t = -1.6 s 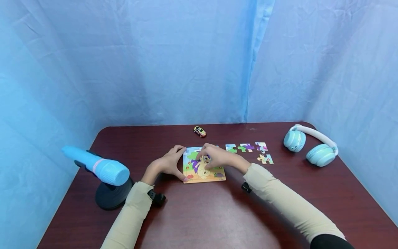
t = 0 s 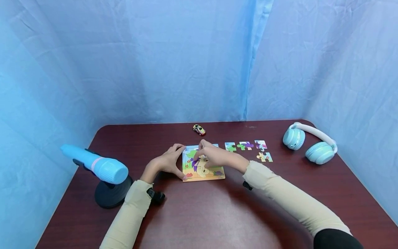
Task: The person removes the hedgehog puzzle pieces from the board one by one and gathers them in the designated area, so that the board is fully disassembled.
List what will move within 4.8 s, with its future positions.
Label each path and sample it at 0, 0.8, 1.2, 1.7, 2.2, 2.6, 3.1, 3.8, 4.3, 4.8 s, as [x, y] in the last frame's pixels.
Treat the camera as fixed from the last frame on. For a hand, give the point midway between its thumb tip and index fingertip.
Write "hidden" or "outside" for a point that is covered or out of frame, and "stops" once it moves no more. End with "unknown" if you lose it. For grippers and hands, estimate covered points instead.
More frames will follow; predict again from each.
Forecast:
cream hedgehog-body puzzle piece: [203, 161] [207, 162] [219, 162] [235, 161] [246, 161] [249, 161] stops
right hand: [203, 163] [208, 161] [220, 160] [236, 159] [247, 160] [250, 159] [250, 158] [243, 158] [216, 158] [199, 163]

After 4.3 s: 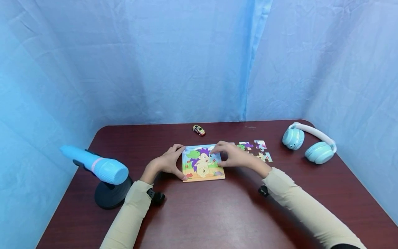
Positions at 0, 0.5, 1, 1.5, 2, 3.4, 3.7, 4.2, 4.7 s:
green and purple puzzle edge piece: [192, 163] [192, 163] [192, 163] [192, 163] [192, 163] [203, 161] [212, 160] [227, 157] [233, 158]
right hand: [216, 159] [199, 163] [196, 164] [195, 165] [195, 164] [206, 163] [214, 162] [228, 158] [235, 158]

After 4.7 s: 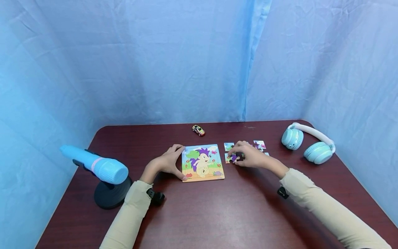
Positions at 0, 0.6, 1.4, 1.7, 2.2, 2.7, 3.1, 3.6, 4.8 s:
right hand: [234, 158] [236, 159] [235, 159] [230, 161] [219, 167] [214, 170] stops

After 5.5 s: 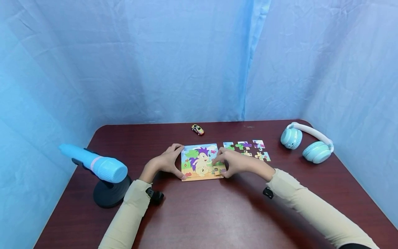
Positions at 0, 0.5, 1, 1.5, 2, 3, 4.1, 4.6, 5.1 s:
puzzle corner piece with gray rock: [219, 169] [233, 169] [244, 171] [255, 172] [258, 172] [258, 174] [268, 172] stops
right hand: [220, 169] [232, 168] [243, 170] [255, 171] [257, 171] [257, 174] [267, 173] [264, 170] [236, 168]

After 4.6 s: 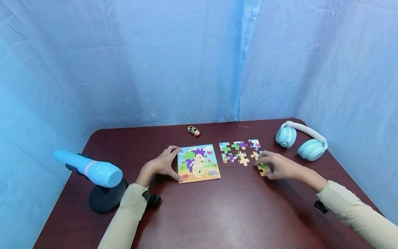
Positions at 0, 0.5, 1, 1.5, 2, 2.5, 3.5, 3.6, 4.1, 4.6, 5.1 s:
cream and orange hedgehog-feet puzzle piece: [199, 172] [199, 172] [199, 172] [199, 172] [199, 172] [199, 173] [199, 172] [199, 172] [198, 172] [198, 171] [211, 171]
right hand: [261, 169] [232, 168] [205, 171] [201, 173] [200, 173] [200, 173] [199, 174] [199, 174] [199, 172] [199, 171] [211, 171]

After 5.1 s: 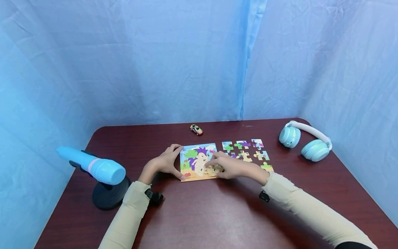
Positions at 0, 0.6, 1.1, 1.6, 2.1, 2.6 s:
cream and orange hedgehog-feet puzzle piece: [213, 170] [233, 171] [248, 172] [252, 172] stops
right hand: [214, 170] [233, 171] [248, 171] [253, 171] [253, 171] [245, 169]

